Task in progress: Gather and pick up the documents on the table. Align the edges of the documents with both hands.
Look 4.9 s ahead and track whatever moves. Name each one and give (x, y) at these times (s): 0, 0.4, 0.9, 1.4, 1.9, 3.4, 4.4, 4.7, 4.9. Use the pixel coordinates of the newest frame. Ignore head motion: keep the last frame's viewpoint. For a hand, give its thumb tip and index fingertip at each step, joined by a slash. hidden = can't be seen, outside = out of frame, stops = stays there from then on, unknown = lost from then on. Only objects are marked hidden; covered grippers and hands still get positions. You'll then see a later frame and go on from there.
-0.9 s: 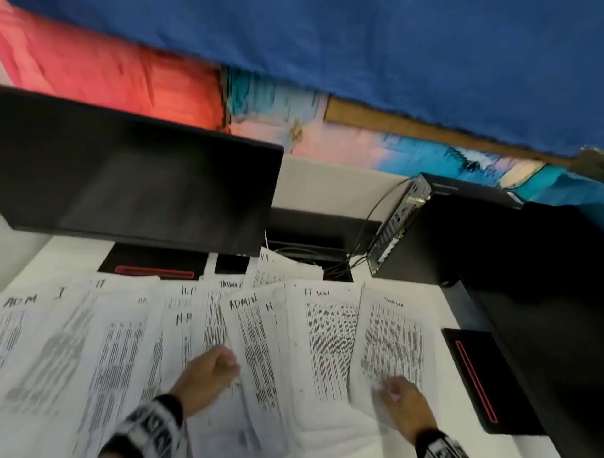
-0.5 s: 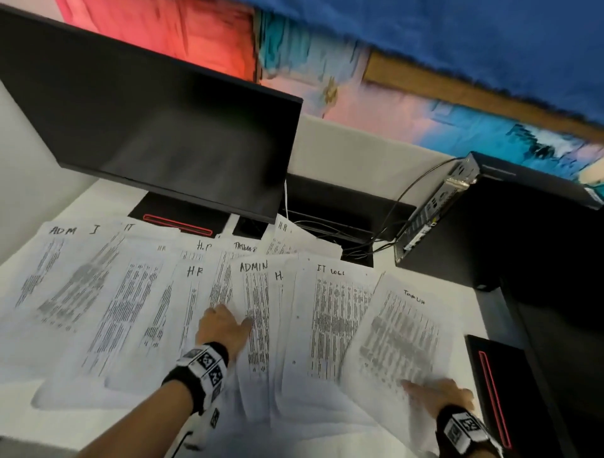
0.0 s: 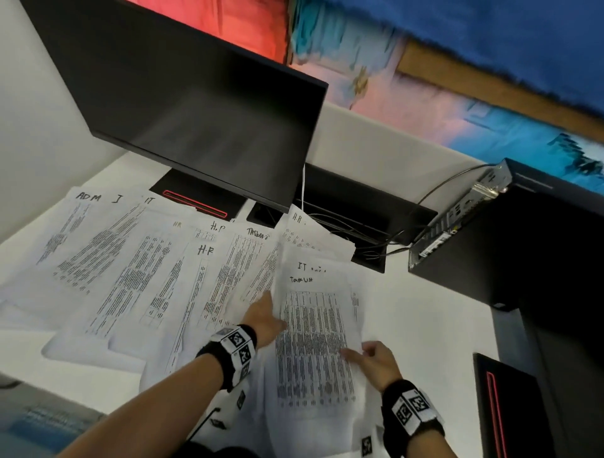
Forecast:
stack of printed paper documents: (269, 326) (265, 318) (266, 305) (225, 303) (187, 285) (197, 244) (189, 278) (165, 155) (164, 181)
left hand: (288, 323)/(278, 303) (267, 277)/(248, 272) (262, 323)/(251, 316) (196, 281)/(176, 275) (110, 246)/(84, 236) (138, 204)/(129, 180) (160, 257)/(168, 237) (92, 152)/(96, 127) (101, 154)/(81, 121)
right hand: (340, 354)/(358, 353) (351, 330)/(352, 323) (337, 319)/(345, 308) (293, 315)/(303, 306) (259, 312)/(266, 306) (254, 287)/(276, 303) (218, 267)/(225, 256) (198, 187)/(219, 157) (196, 206)/(216, 184)

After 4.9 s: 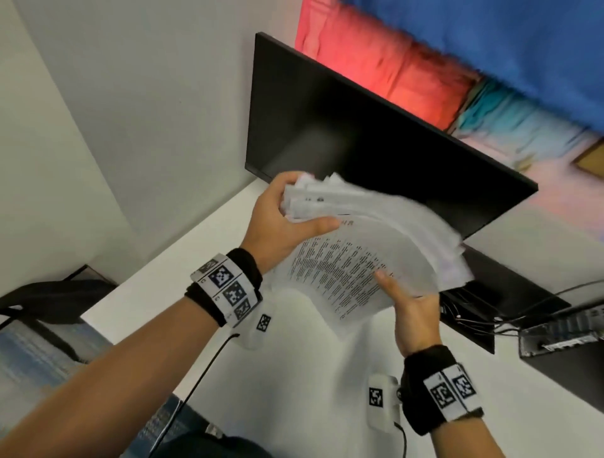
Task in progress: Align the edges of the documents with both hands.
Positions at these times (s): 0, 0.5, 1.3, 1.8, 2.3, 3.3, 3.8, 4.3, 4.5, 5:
stack of printed paper documents: (363, 250) (345, 224) (354, 241) (347, 257) (344, 266) (345, 257) (343, 259) (347, 260) (347, 261) (352, 259)
left hand: (334, 225)/(312, 188) (294, 183)/(291, 173) (296, 237)/(280, 220) (299, 231)/(290, 213) (293, 199)/(289, 202) (282, 192)/(280, 211) (290, 189)/(289, 204) (303, 228)/(299, 218) (307, 233)/(299, 222) (305, 227)/(303, 223)
right hand: (379, 275)/(392, 253) (373, 296)/(397, 294) (392, 288)/(408, 271) (389, 299)/(405, 287) (410, 296)/(434, 268) (395, 282)/(409, 271) (428, 264)/(420, 264) (402, 289)/(411, 275) (390, 295)/(402, 282) (395, 290)/(413, 277)

